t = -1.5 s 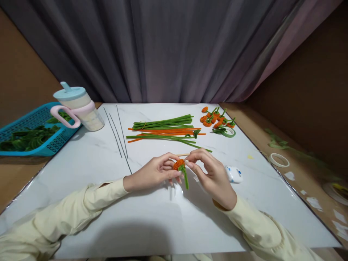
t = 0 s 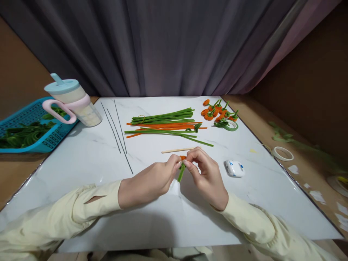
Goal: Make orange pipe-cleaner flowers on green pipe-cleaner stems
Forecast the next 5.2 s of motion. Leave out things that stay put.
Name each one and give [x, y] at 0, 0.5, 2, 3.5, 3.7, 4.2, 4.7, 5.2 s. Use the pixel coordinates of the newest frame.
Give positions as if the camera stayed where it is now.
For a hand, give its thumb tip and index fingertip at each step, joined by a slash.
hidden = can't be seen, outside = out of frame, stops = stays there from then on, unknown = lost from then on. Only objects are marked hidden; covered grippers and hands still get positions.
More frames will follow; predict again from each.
orange pipe-cleaner flower with green stem: [183, 162] [182, 159] [179, 165] [179, 163] [180, 170] [174, 171] [182, 160] [179, 165]
left hand: [178, 168]/[177, 171] [178, 162]/[179, 168] [166, 170]/[169, 175] [181, 160]/[185, 161] [182, 166]/[185, 171] [178, 165]/[180, 168] [178, 159]/[188, 151] [179, 163]/[178, 157]
right hand: [187, 158]/[188, 166] [190, 155]/[187, 159] [191, 170]/[180, 172] [186, 161]/[185, 163] [190, 165]/[179, 152] [180, 174]/[181, 173] [186, 161]/[186, 165] [182, 174]/[176, 160]

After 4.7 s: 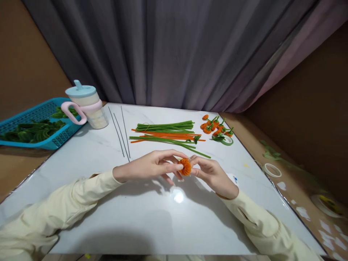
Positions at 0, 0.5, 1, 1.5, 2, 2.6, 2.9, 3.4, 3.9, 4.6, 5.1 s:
orange pipe-cleaner flower with green stem: [185, 167] [183, 170] [182, 168] [183, 169] [182, 169] [178, 170] [178, 166] [176, 167] [177, 166] [180, 168] [180, 169]
left hand: [183, 165]/[191, 159] [183, 169]/[181, 164] [181, 168]/[180, 167] [183, 167]/[181, 163] [182, 169]/[180, 161] [175, 163]/[173, 163] [175, 168]/[175, 161] [174, 169]/[177, 168] [176, 173]/[176, 162] [173, 173]/[178, 168] [174, 174]/[177, 171]
right hand: [188, 168]/[188, 172] [185, 179]/[181, 165] [183, 173]/[182, 163] [186, 172]/[186, 171] [182, 176]/[180, 164] [178, 175]/[173, 162] [180, 168]/[177, 161] [182, 167]/[175, 165] [183, 168]/[178, 166] [182, 167]/[183, 166] [182, 168]/[183, 167]

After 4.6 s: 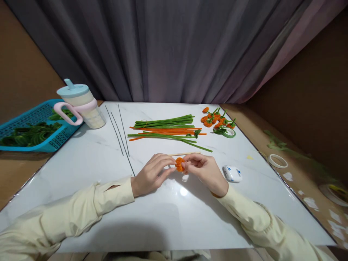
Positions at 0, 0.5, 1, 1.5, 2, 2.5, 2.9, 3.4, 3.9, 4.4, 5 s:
orange pipe-cleaner flower with green stem: [180, 165] [180, 165] [179, 167] [179, 162] [180, 160] [179, 160] [179, 161] [180, 160] [179, 161] [182, 159] [184, 156]
left hand: [172, 169]/[178, 165] [174, 171]/[177, 168] [173, 174]/[178, 171] [174, 169]/[177, 167] [171, 165]/[177, 164] [171, 165]/[176, 165] [172, 165]/[175, 164] [172, 165]/[177, 164] [174, 165]/[176, 164] [184, 162]/[180, 157] [182, 161]/[187, 159]
right hand: [181, 163]/[183, 162] [181, 164]/[182, 163] [180, 167]/[182, 165] [180, 162]/[182, 161] [180, 159]/[182, 159] [181, 159]/[183, 160] [181, 160]/[183, 159] [181, 160]/[183, 159] [180, 160]/[183, 160] [184, 160]/[183, 160] [189, 160]/[185, 161]

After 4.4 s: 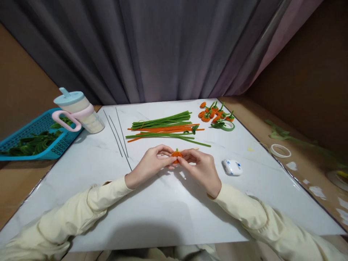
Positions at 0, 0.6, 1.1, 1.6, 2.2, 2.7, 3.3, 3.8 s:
orange pipe-cleaner flower with green stem: [177, 156] [179, 153] [183, 159] [184, 168] [181, 168] [177, 165] [179, 161] [178, 160]
left hand: [179, 159]/[176, 155] [178, 158]/[182, 155] [178, 167]/[185, 160] [177, 169]/[180, 170] [178, 166]/[182, 166] [177, 169]/[179, 164] [175, 163]/[181, 160] [174, 162]/[180, 158]
right hand: [180, 157]/[179, 157] [184, 156]/[181, 158] [187, 160]/[185, 160] [187, 167]/[186, 167] [187, 158]/[185, 156] [187, 162]/[179, 162] [185, 158]/[181, 159] [188, 159]/[178, 157]

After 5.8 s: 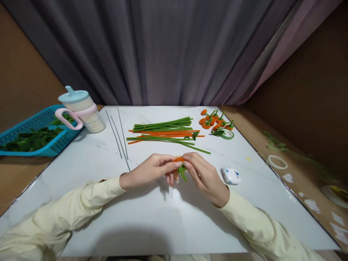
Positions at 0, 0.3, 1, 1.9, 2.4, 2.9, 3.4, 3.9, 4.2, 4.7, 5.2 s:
orange pipe-cleaner flower with green stem: [181, 164] [180, 162] [180, 161] [181, 160] [182, 163] [184, 186] [181, 180] [180, 180] [180, 179] [178, 175] [175, 178]
left hand: [182, 164]/[179, 176] [180, 158]/[176, 172] [178, 160]/[179, 164] [182, 153]/[182, 166] [181, 163]/[181, 168] [176, 178]/[179, 183] [186, 195]/[185, 187] [185, 194]/[186, 188] [186, 192]/[183, 188] [183, 185]/[187, 177] [180, 190]/[183, 184]
right hand: [186, 164]/[179, 162] [192, 157]/[193, 170] [182, 160]/[183, 168] [185, 157]/[185, 155] [190, 157]/[186, 161] [185, 194]/[188, 186] [187, 184]/[184, 187] [186, 181]/[183, 186] [187, 180]/[183, 187] [189, 178]/[181, 178] [184, 183]/[177, 183]

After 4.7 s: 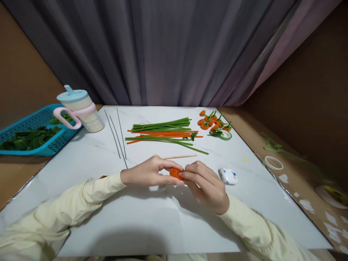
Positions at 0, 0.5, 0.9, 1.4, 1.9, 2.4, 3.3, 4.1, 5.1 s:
orange pipe-cleaner flower with green stem: [176, 175] [172, 178] [172, 183] [171, 185] [171, 185] [172, 181] [169, 171] [158, 157] [159, 155]
left hand: [180, 185]/[185, 177] [177, 189]/[181, 183] [177, 196]/[172, 192] [174, 198]/[171, 191] [176, 197]/[170, 191] [176, 194]/[174, 187] [170, 186]/[179, 169] [160, 172]/[164, 148] [163, 167]/[167, 150]
right hand: [187, 178]/[179, 178] [182, 183]/[174, 182] [179, 184]/[175, 190] [177, 192]/[174, 189] [177, 186]/[175, 190] [180, 184]/[174, 184] [179, 174]/[183, 171] [180, 157]/[171, 153] [186, 154]/[170, 164]

